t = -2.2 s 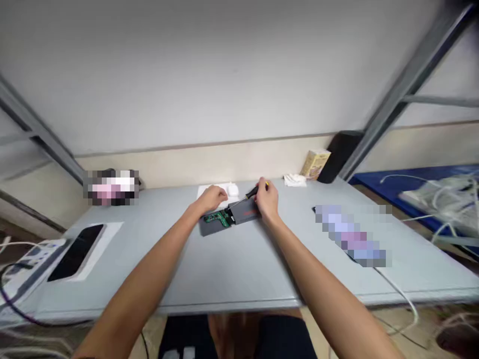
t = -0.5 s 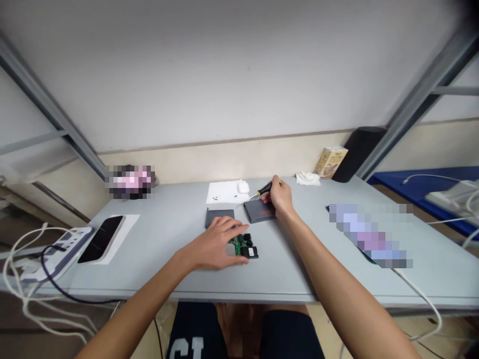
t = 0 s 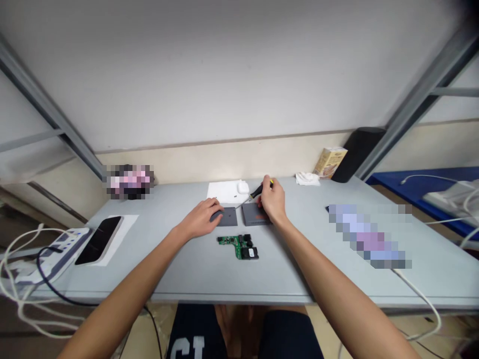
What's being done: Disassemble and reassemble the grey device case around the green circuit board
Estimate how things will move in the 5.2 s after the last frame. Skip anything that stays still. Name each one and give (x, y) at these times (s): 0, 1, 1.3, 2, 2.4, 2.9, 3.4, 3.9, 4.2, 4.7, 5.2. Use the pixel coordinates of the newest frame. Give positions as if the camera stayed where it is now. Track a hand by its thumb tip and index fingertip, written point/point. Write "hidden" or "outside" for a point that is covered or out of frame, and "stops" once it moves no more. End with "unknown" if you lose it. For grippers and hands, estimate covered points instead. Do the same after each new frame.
black and yellow screwdriver: (256, 192) (256, 193) (254, 192) (246, 194) (244, 194) (250, 191) (252, 188) (253, 187) stops
left hand: (221, 215)/(226, 214) (222, 211)/(225, 211) (215, 209)/(219, 208) (209, 205)/(217, 205) (209, 207)/(219, 208) (209, 206)/(219, 207) (209, 202)/(217, 204) (215, 207)/(220, 207) stops
right hand: (266, 175)/(261, 186) (266, 175)/(261, 185) (263, 176)/(260, 186) (250, 181)/(249, 186) (249, 182)/(247, 188) (257, 179)/(255, 184) (258, 178)/(257, 181) (261, 176)/(259, 179) (264, 175)/(261, 179) (263, 176)/(261, 179) (251, 183)/(252, 187)

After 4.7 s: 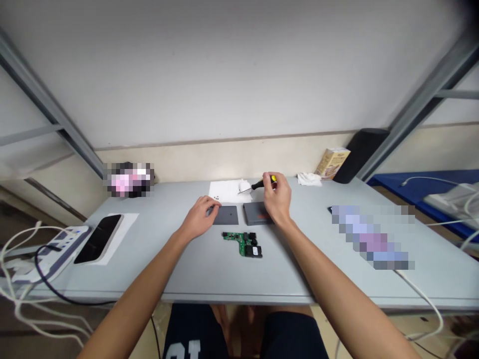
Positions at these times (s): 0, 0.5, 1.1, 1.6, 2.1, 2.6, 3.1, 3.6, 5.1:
black and yellow screwdriver: (257, 185) (258, 183) (250, 186) (247, 188) (251, 188) (255, 186) (271, 206) (248, 221) (248, 180)
green circuit board: (246, 243) (246, 243) (246, 243) (246, 243) (246, 243) (246, 243) (246, 243) (232, 218) (227, 214)
left hand: (217, 206)/(222, 208) (219, 208)/(222, 207) (219, 207)/(223, 208) (218, 205)/(222, 208) (230, 194)/(231, 193) (235, 194)/(237, 196) (219, 218)/(219, 200) (215, 226)/(214, 200) (213, 185)/(217, 187)
right hand: (265, 174)/(263, 178) (254, 182)/(254, 185) (245, 187)/(245, 183) (242, 191)/(244, 189) (250, 182)/(252, 185) (255, 179)/(256, 182) (258, 209)/(252, 211) (239, 229)/(237, 221) (247, 172)/(248, 177)

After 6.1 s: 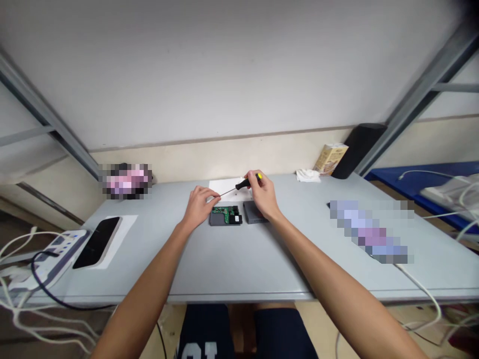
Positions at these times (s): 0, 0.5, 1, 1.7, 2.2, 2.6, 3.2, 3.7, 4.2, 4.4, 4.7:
black and yellow screwdriver: (242, 184) (242, 184) (244, 183) (248, 182) (249, 182) (252, 183) (247, 193) (247, 193) (247, 193) (246, 192) (245, 189)
left hand: (219, 197)/(220, 199) (220, 197)/(222, 199) (221, 196)/(222, 198) (222, 196)/(223, 198) (221, 195)/(224, 198) (234, 206)/(234, 189) (239, 226)/(238, 208) stops
right hand: (249, 171)/(246, 179) (251, 169)/(247, 178) (254, 167)/(249, 177) (259, 166)/(252, 176) (259, 166)/(252, 176) (261, 165)/(257, 177) (243, 180)/(247, 190) (243, 179)/(247, 189) (241, 183)/(245, 192) (239, 182)/(244, 192) (238, 177)/(235, 183)

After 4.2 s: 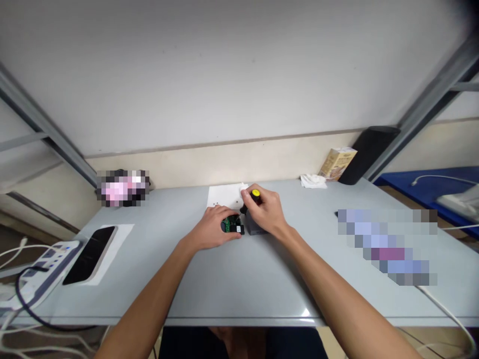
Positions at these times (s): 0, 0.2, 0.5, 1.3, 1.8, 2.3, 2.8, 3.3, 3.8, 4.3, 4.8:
left hand: (240, 236)/(239, 218) (240, 236)/(239, 218) (241, 236)/(240, 217) (243, 237)/(243, 217) (243, 237)/(244, 216) (242, 236)/(236, 227) (241, 238)/(235, 230) (241, 238)/(235, 228) (241, 237)/(234, 226) (241, 238)/(235, 229) (242, 237)/(236, 230)
right hand: (242, 193)/(246, 203) (240, 193)/(245, 203) (239, 188)/(235, 193) (241, 189)/(245, 193) (249, 183)/(256, 190) (250, 182)/(246, 191) (256, 177)/(248, 187) (256, 176)/(245, 185) (259, 174)/(244, 183) (255, 175)/(243, 185) (252, 178)/(246, 186)

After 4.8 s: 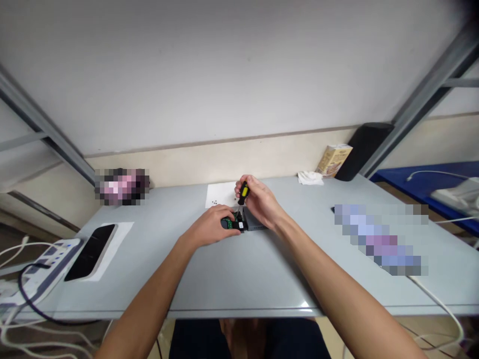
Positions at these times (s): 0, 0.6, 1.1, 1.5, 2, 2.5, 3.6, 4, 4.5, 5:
black and yellow screwdriver: (242, 196) (249, 197) (248, 198) (249, 199) (250, 192) (254, 187) (244, 189) (239, 195) (232, 198) (224, 196)
left hand: (240, 233)/(235, 226) (241, 233)/(235, 225) (240, 233)/(235, 226) (240, 233)/(236, 227) (241, 233)/(237, 226) (216, 200)/(219, 209) (220, 207)/(222, 208) (212, 211)/(219, 215) (214, 213)/(221, 218) (216, 213)/(217, 218)
right hand: (249, 174)/(244, 182) (244, 182)/(252, 186) (244, 181)/(250, 187) (241, 181)/(248, 188) (261, 173)/(256, 184) (266, 174)/(262, 180) (255, 174)/(250, 180) (245, 181)/(242, 187) (235, 188)/(230, 190) (207, 185)/(220, 189)

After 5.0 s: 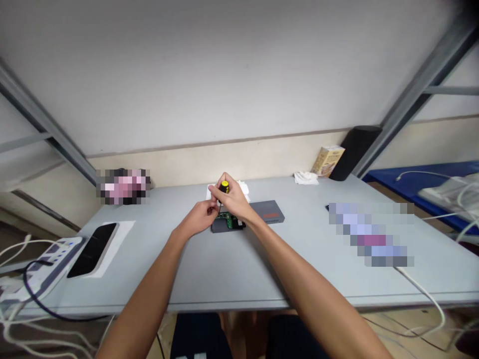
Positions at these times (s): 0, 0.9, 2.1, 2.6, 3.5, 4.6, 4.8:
black and yellow screwdriver: (223, 193) (221, 197) (228, 194) (226, 193) (228, 195) (228, 199) (247, 189)
right hand: (208, 183)/(219, 187) (212, 182)/(219, 184) (232, 172)/(223, 181) (229, 176)/(219, 182) (230, 173)/(224, 180) (211, 187)/(225, 194) (241, 170)/(243, 185)

